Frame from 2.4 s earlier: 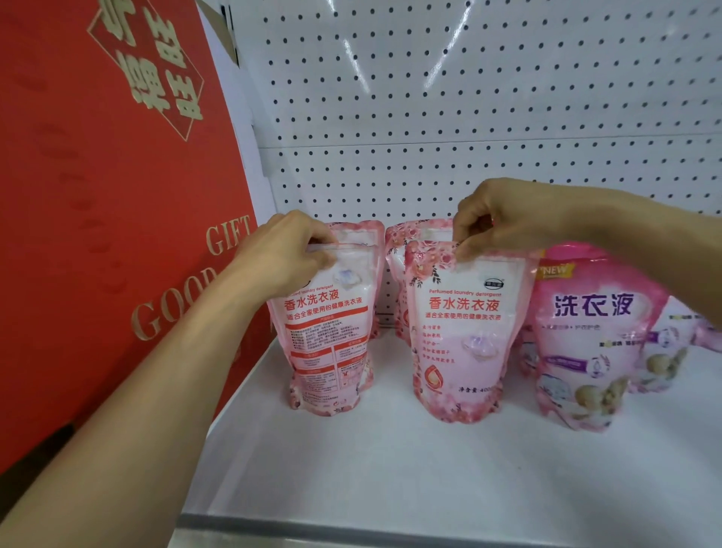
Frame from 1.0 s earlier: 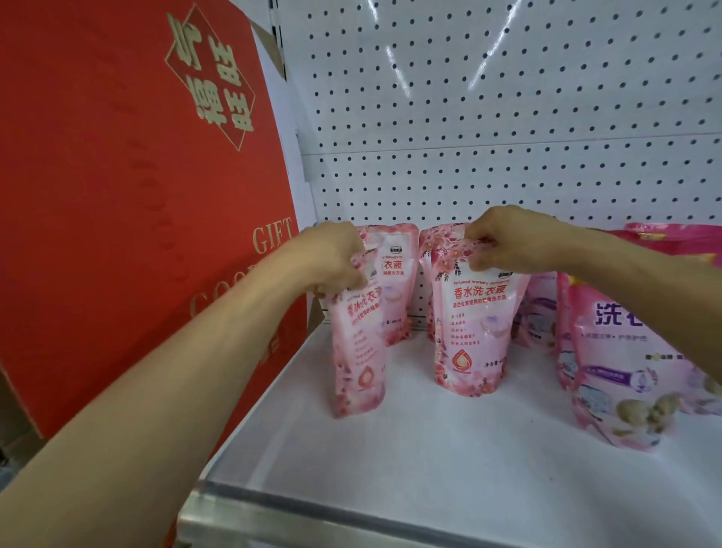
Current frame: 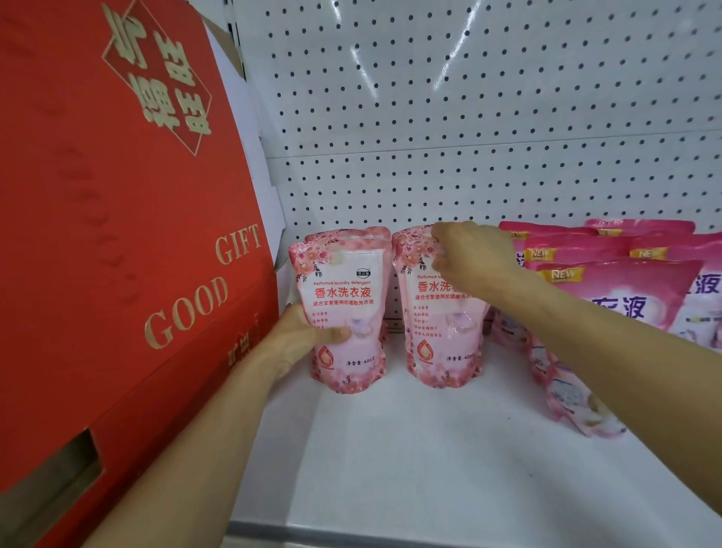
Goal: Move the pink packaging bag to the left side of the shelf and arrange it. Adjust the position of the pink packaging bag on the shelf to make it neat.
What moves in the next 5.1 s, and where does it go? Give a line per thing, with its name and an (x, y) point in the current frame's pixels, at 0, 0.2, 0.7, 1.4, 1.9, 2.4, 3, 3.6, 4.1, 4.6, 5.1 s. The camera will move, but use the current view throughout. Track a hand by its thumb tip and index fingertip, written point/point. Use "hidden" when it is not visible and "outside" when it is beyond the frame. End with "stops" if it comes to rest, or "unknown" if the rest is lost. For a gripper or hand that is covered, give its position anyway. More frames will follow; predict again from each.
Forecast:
left hand: (351, 341)/(347, 309) (353, 340)/(331, 299) (376, 358)/(350, 311) outside unknown
right hand: (447, 252)/(447, 249) (443, 260)/(442, 245) (444, 350)/(452, 313) outside unknown

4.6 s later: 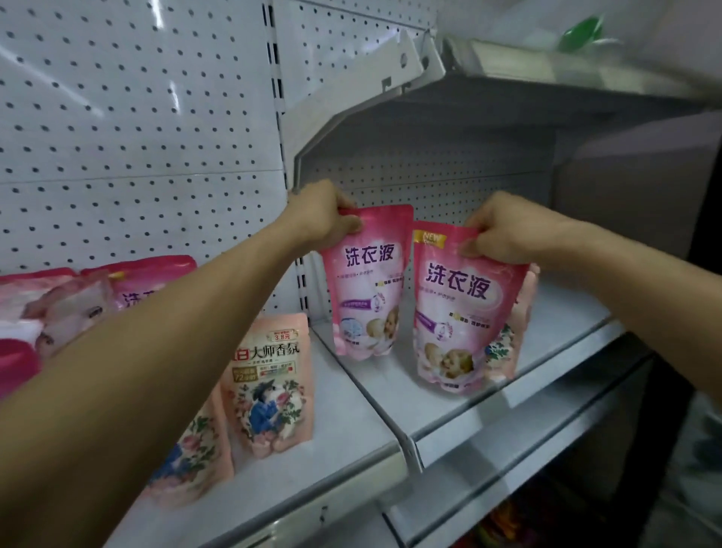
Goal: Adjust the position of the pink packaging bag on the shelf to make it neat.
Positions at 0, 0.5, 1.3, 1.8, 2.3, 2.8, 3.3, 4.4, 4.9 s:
magenta baby detergent pouch: (368, 282) (502, 394) hidden hidden hidden hidden outside hidden hidden
magenta baby detergent pouch: (460, 307) (680, 461) hidden hidden outside outside outside outside outside
left hand: (364, 220)/(361, 224) (489, 303)/(482, 320) unknown
right hand: (459, 248)/(462, 258) (646, 354)/(668, 371) unknown

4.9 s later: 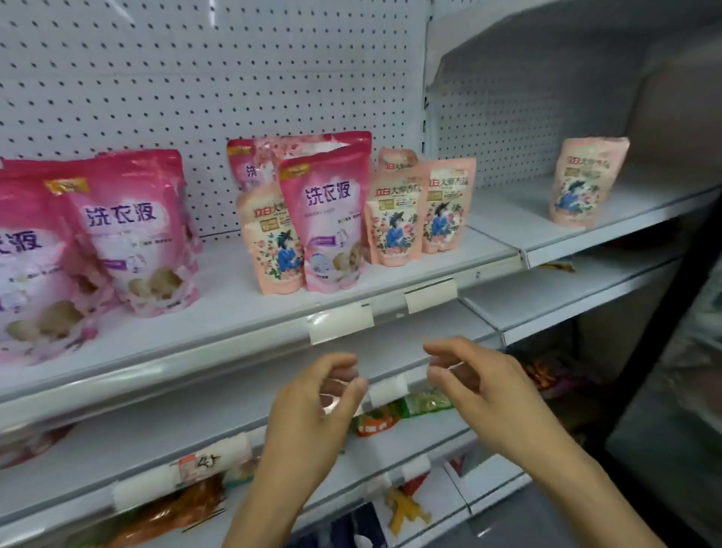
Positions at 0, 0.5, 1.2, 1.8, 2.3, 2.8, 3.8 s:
magenta baby detergent pouch: (328, 218) (328, 218) (328, 218) (337, 222) (391, 193) (438, 132) (470, 89)
left hand: (362, 381)/(361, 365) (494, 288)/(488, 269) (406, 162)/(392, 144) (337, 161)/(336, 160) (375, 115)/(376, 96) (286, 165)/(273, 150) (337, 141)/(328, 146)
right hand: (429, 371)/(420, 348) (546, 308)/(537, 298) (450, 154)/(447, 151) (394, 145)/(383, 141) (393, 138)/(400, 150) (436, 74)/(443, 78) (472, 33)/(477, 43)

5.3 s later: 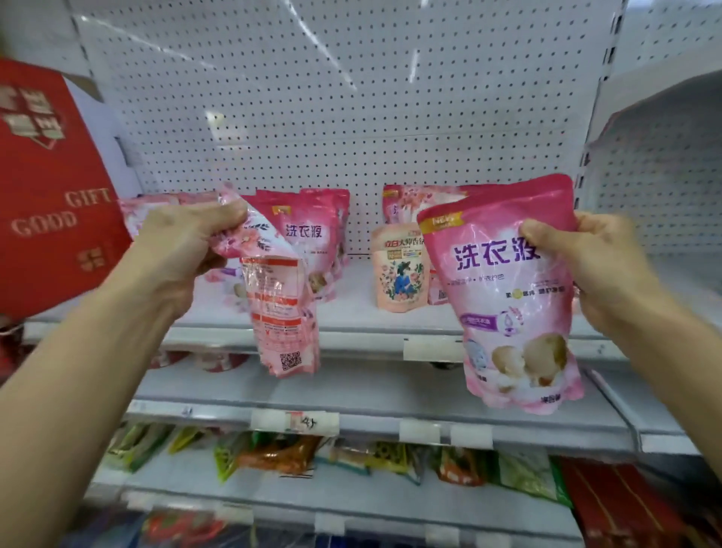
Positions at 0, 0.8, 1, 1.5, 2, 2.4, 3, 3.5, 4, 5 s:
magenta baby detergent pouch: (508, 294) (288, 252) (290, 264) stops
light pink floral detergent pouch: (274, 288) (127, 265) (125, 252) (131, 250) (124, 263) (128, 293) (90, 242) (112, 245) (78, 238) hidden
left hand: (248, 208)/(250, 223) (115, 207)/(115, 213) (121, 200)/(118, 208) (134, 197)/(129, 209) (114, 203)/(136, 207) (129, 232)/(119, 250) (86, 196)/(89, 205) (114, 208)/(114, 217) (109, 221)/(105, 195) (341, 316)/(346, 282)
right hand: (519, 225)/(525, 222) (300, 213)/(297, 213) (299, 230)/(297, 229) (254, 234)/(281, 208) (168, 264)/(172, 279) (149, 316)/(150, 302) (99, 277)/(110, 255) (128, 278)/(133, 262) (139, 265)/(151, 247) (393, 317)/(392, 305)

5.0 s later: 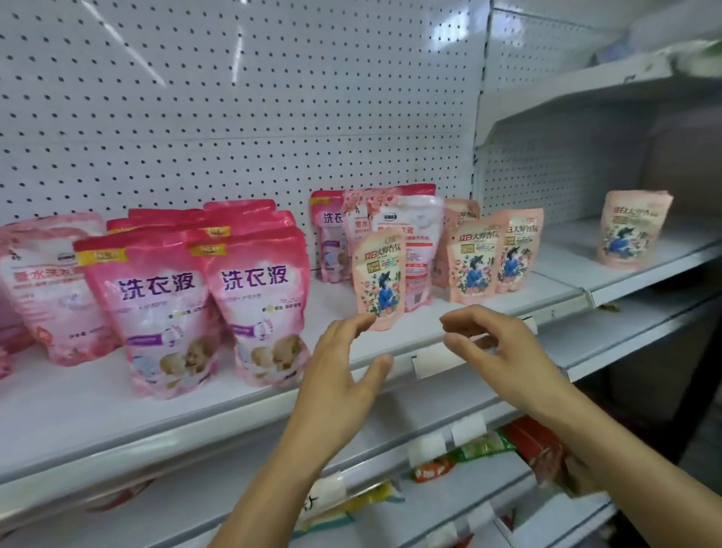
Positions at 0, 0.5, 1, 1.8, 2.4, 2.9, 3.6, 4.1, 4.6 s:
small peach illustrated pouch: (380, 280) (380, 281) (399, 281) (510, 255) (510, 264) stops
light pink floral detergent pouch: (414, 249) (414, 249) (414, 249) (397, 259) (397, 261) (408, 270) (412, 253) (416, 183) (446, 143)
light pink floral detergent pouch: (359, 220) (359, 220) (359, 220) (359, 220) (359, 220) (359, 220) (359, 220) (364, 240) (363, 228)
left hand: (389, 355)/(379, 312) (368, 265)/(352, 246) (389, 260)/(390, 258) (392, 234)/(372, 230) (375, 229)/(380, 229) (381, 218)/(385, 226) (368, 232)/(368, 231) (353, 188)/(327, 180) (350, 179)/(350, 191)
right hand: (445, 337)/(438, 324) (435, 226)/(430, 216) (401, 251)/(406, 249) (512, 229)/(517, 227) (513, 196)/(505, 205) (421, 220)/(419, 220) (413, 224)/(424, 219) (431, 153)/(438, 159) (462, 104)/(465, 112)

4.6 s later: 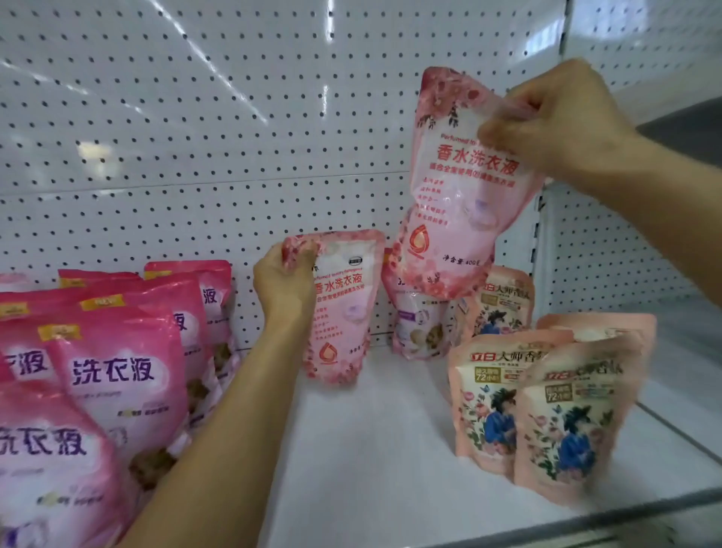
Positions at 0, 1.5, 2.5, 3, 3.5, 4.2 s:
light pink floral detergent pouch: (463, 190) hidden outside outside outside outside
light pink floral detergent pouch: (338, 307) hidden outside outside outside outside

